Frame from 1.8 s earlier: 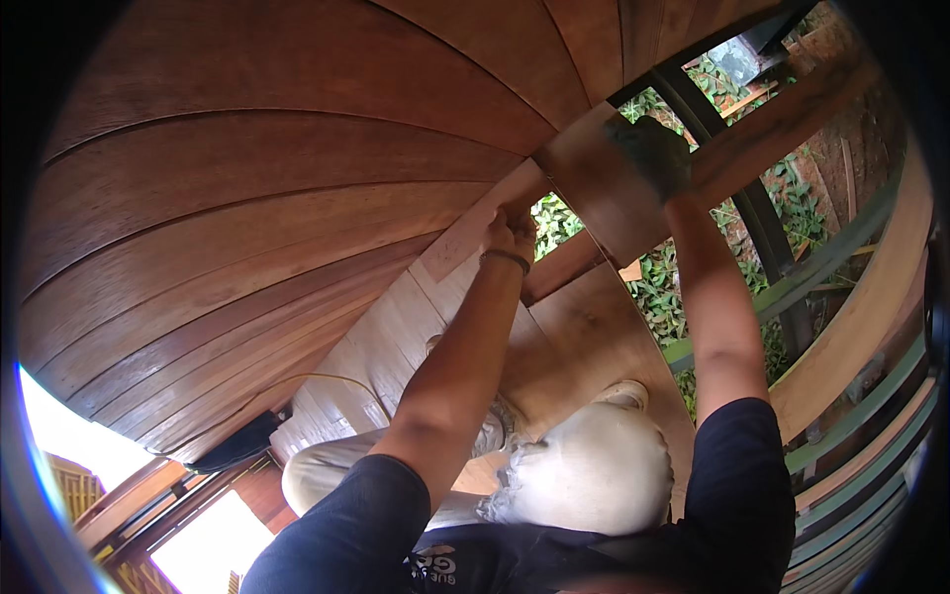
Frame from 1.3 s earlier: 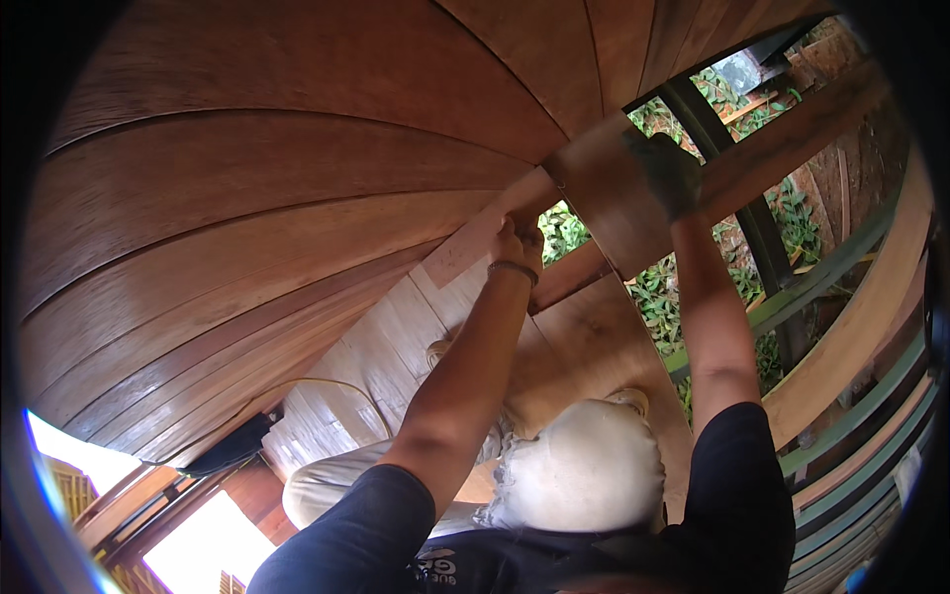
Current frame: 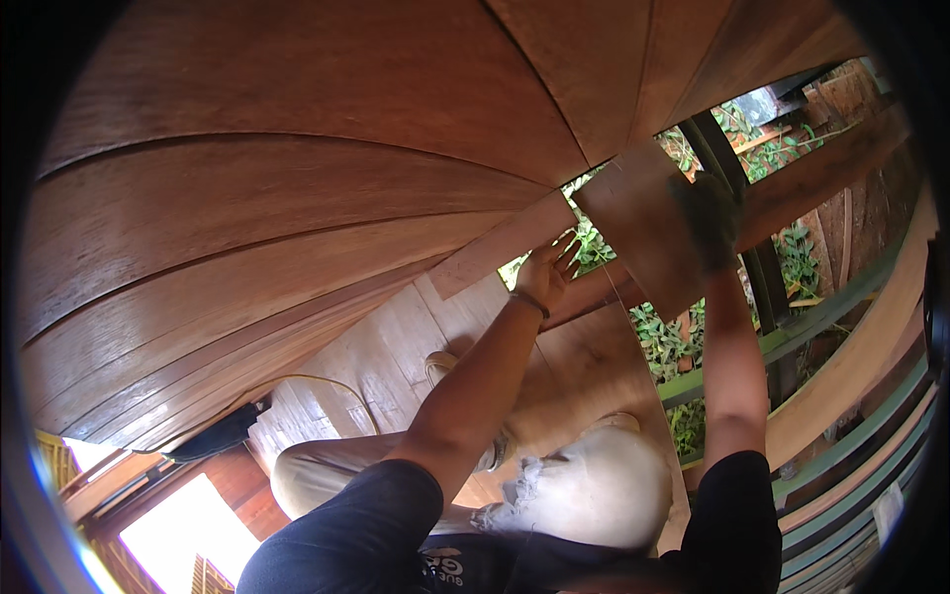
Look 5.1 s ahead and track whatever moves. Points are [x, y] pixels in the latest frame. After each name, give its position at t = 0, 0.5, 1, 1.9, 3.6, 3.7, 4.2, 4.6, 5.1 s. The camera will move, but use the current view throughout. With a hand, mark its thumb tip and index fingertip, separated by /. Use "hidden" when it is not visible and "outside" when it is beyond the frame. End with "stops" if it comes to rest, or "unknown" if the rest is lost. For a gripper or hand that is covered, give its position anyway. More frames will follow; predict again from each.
short wide wooden board: [647, 226] [632, 220] [625, 220] [622, 217] [633, 223] stops
left hand: [559, 246]/[562, 230] [599, 238]/[596, 229] [590, 231]/[588, 230] [586, 241]/[589, 233] [602, 273]/[593, 265] [603, 268]/[594, 257] [604, 270]/[594, 262] [613, 271]/[599, 261] [608, 273]/[600, 270]
right hand: [675, 182]/[690, 194] [667, 176]/[673, 191] [662, 187]/[671, 193] [648, 168]/[648, 169] [682, 167]/[681, 157] [677, 150]/[678, 138] [630, 157]/[645, 152] [628, 163]/[644, 156] [635, 163]/[638, 161]

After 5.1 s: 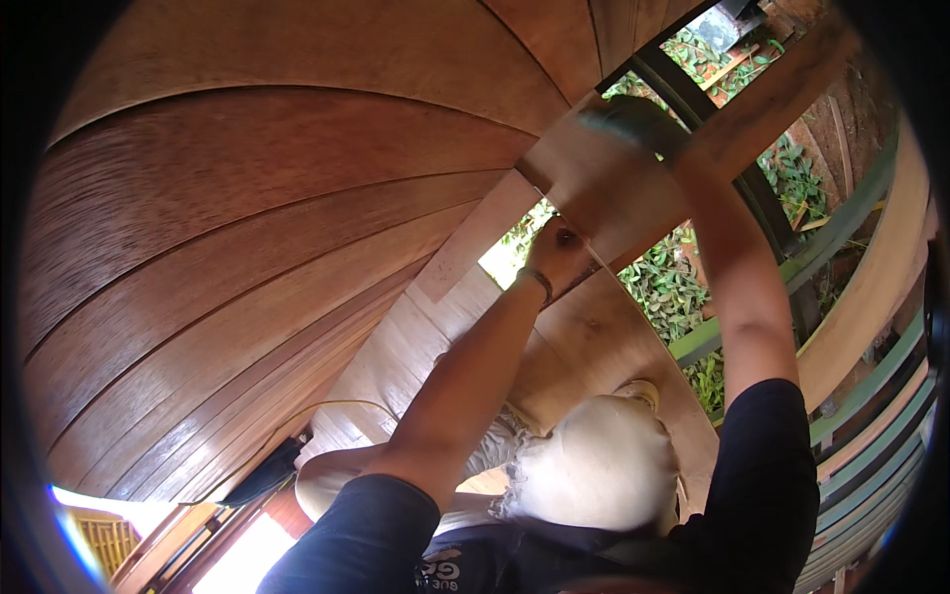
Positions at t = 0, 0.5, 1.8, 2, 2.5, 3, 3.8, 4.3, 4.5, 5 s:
left hand: [590, 240]/[582, 239] [588, 240]/[575, 235] [540, 209]/[541, 195] [537, 201]/[538, 196] [537, 202]/[541, 195] [521, 204]/[526, 207] [512, 203]/[517, 204] [490, 199]/[501, 197] [493, 200]/[502, 199] [506, 200]/[508, 204]
right hand: [591, 120]/[596, 117] [577, 120]/[601, 110] [624, 151]/[644, 152] [625, 152]/[648, 156] [624, 153]/[642, 147] [623, 151]/[643, 152] [623, 157]/[643, 155] [617, 160]/[622, 120] stops

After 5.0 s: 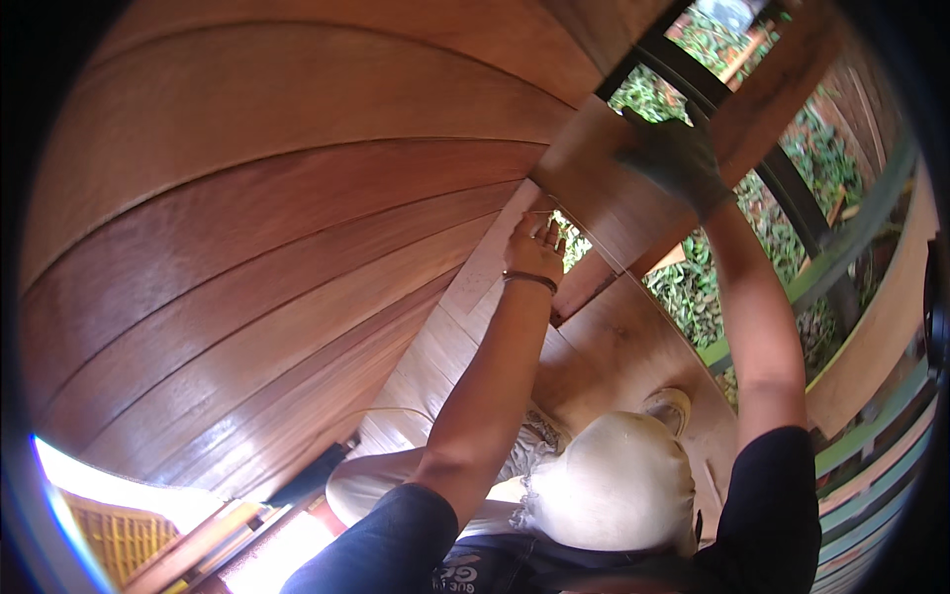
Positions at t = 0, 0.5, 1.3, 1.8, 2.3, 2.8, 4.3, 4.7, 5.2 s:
left hand: [528, 209]/[533, 212] [550, 212]/[550, 210] [571, 237]/[578, 236] [506, 236]/[526, 223] [486, 238]/[508, 211] [520, 219]/[542, 207] [600, 225]/[594, 229] [606, 226]/[593, 225] [607, 233]/[602, 221]
right hand: [627, 157]/[630, 115] [638, 153]/[628, 116] [637, 150]/[632, 106] [636, 142]/[641, 118] [628, 145]/[631, 129] [627, 145]/[632, 143] [625, 148]/[635, 142] [626, 152]/[628, 136] [608, 143]/[621, 102]

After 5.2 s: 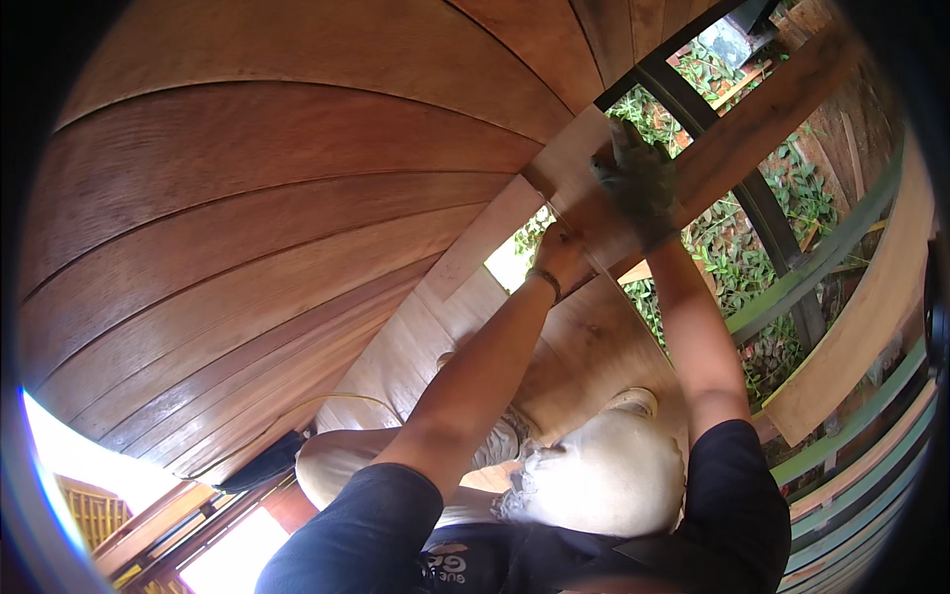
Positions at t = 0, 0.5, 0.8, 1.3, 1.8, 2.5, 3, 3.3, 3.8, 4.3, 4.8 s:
left hand: [587, 236]/[583, 226] [588, 240]/[579, 236] [585, 235]/[576, 238] [590, 254]/[575, 240] [570, 249]/[565, 248] [582, 177]/[587, 173] [465, 131]/[484, 119] [483, 139]/[505, 125] [144, 321]/[147, 322] [540, 206]/[545, 198] [542, 159]/[559, 152]
right hand: [601, 151]/[618, 115] [594, 148]/[611, 110] [594, 151]/[614, 112] [694, 159]/[711, 131] [629, 353]/[654, 320] [650, 352]/[686, 340] [581, 322]/[607, 302] [599, 326]/[623, 309] [607, 332]/[630, 322] [625, 303]/[652, 276] [605, 176]/[633, 142]

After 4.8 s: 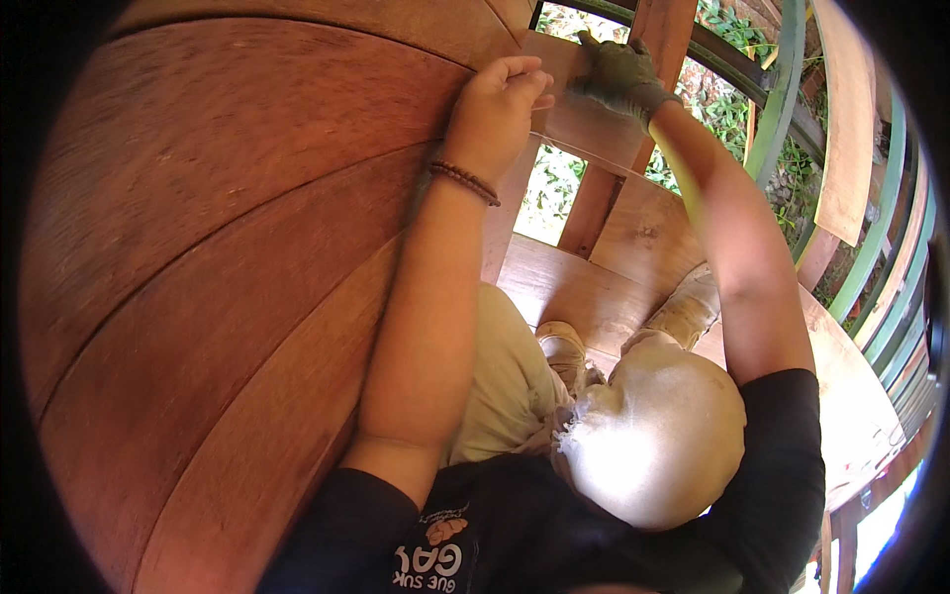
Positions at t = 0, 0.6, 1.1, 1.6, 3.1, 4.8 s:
short wide wooden board: [585, 107] [577, 107] [575, 105] [577, 107] [581, 95] [656, 91]
left hand: [534, 76]/[540, 67] [657, 307]/[646, 295] [666, 265]/[654, 239] [667, 249]/[652, 222] [666, 234]/[656, 219] [618, 139]/[594, 133]
right hand: [578, 84]/[584, 44] [573, 76]/[569, 35] [551, 69]/[546, 41] [551, 70]/[541, 42] [575, 61]/[587, 15] [707, 110]/[714, 113]

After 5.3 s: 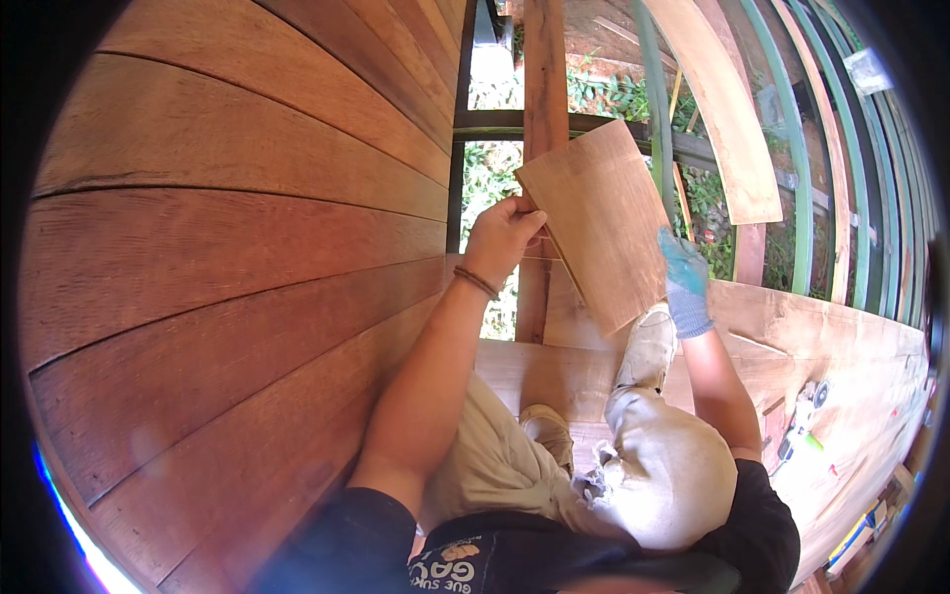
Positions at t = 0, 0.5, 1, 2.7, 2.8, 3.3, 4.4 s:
short wide wooden board: [600, 226] [603, 231] [605, 233] hidden hidden hidden outside
right hand: [662, 240]/[657, 236] [677, 263]/[671, 242] [680, 262]/[672, 250] unknown

